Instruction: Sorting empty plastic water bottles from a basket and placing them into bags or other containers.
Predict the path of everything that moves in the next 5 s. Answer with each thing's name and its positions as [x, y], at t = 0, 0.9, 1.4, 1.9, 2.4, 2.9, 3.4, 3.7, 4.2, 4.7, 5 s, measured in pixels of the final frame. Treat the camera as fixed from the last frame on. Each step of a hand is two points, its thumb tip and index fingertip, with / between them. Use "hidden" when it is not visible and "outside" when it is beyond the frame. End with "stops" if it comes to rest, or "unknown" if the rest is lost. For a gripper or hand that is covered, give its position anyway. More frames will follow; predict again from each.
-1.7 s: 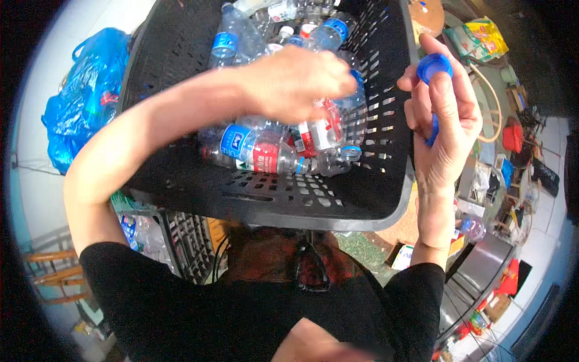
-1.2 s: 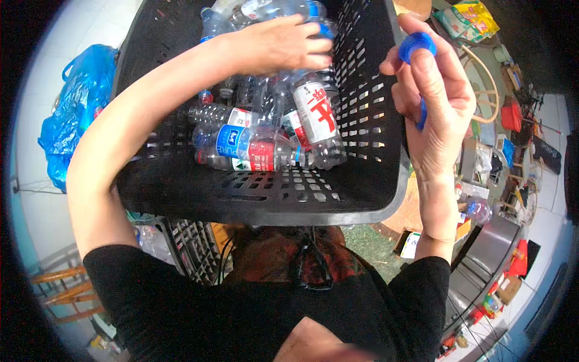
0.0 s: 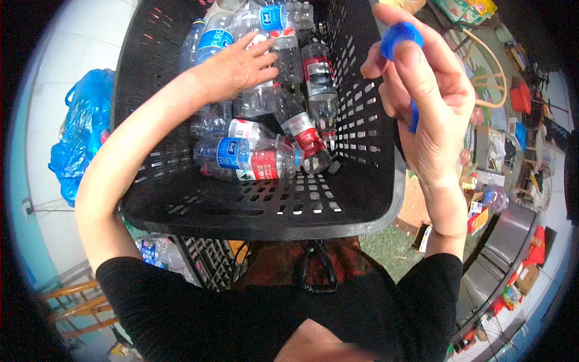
blue bottle cap: [401, 41] [396, 37] [394, 37] [367, 42] [322, 102] [333, 108] [306, 100] [322, 135] [410, 315] [296, 262] hidden
blue bottle cap: [413, 117] [411, 114] [411, 111] hidden hidden hidden [407, 199] [386, 209] hidden hidden hidden
clear bottle with blue PURE label: [214, 45] [212, 51] [210, 53] [191, 32] [114, 90] [90, 155] [52, 253] [111, 282] [255, 250] [262, 259] hidden
clear bottle with white label and large red characters: [259, 71] [281, 88] stops
white woven sack: hidden [286, 233] [286, 233] [286, 233] [286, 233] [286, 233] [286, 233] [286, 233] [304, 219] [273, 215] [276, 220]
left hand: [247, 75]/[271, 68] [219, 28]/[261, 2] [229, 49]/[204, 27] [206, 21]/[194, 13] [114, 62]/[145, 38] [94, 135]/[126, 79] [78, 228]/[35, 146] [138, 293]/[80, 217] [254, 232]/[244, 226] [261, 258]/[266, 253] [258, 266]/[266, 264]
right hand: [409, 45]/[385, 11] [393, 46]/[380, 13] [393, 42]/[380, 12] [351, 63]/[350, 17] [306, 132]/[312, 50] [315, 120]/[329, 32] [333, 93]/[271, 60] [349, 118]/[308, 141] [369, 334]/[421, 275] [309, 272]/[291, 253] [318, 217]/[316, 214]

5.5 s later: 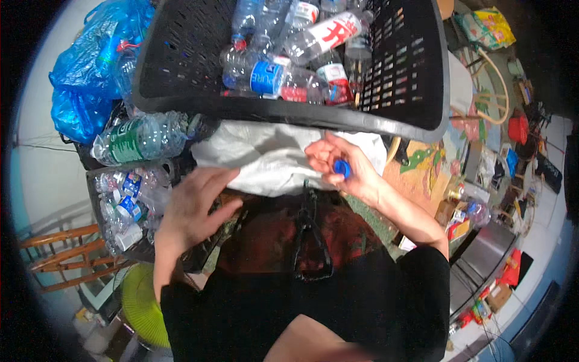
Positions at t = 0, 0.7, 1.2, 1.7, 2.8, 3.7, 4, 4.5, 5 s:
blue bottle cap: [341, 168] [391, 176] [413, 180] [461, 126] outside outside [413, 0] [414, 6] [453, 9]
bluish clear bottle without a label: [270, 23] [270, 23] [270, 23] [269, 14] outside outside outside outside outside
white woven sack: [282, 159] [291, 159] [320, 156] stops
left hand: [234, 205]/[233, 173] [238, 49]/[238, 35] outside [291, 19]/outside [360, 34]/[372, 2] [316, 6]/outside outside [314, 1]/outside [311, 19]/outside
right hand: [329, 133]/[309, 152] [336, 189]/[326, 181] [420, 171]/[412, 166] [470, 116]/[463, 107] [440, 6]/outside outside outside outside/[408, 15] [439, 8]/outside

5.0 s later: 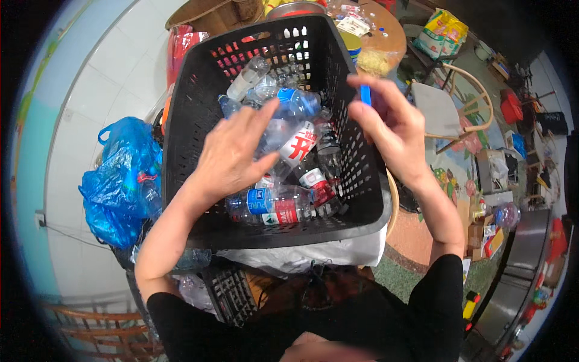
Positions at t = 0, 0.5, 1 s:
blue bottle cap: [365, 96] [345, 135] [346, 112]
clear bottle with blue PURE label: [287, 99] [288, 97] [265, 57]
bluish clear bottle without a label: [267, 134] [283, 152] [283, 152]
left hand: [269, 156]/[276, 104] [281, 105]/[289, 79] [259, 41]/[247, 36]
right hand: [351, 109]/[354, 84] [332, 153]/[338, 125] [336, 130]/[339, 98]

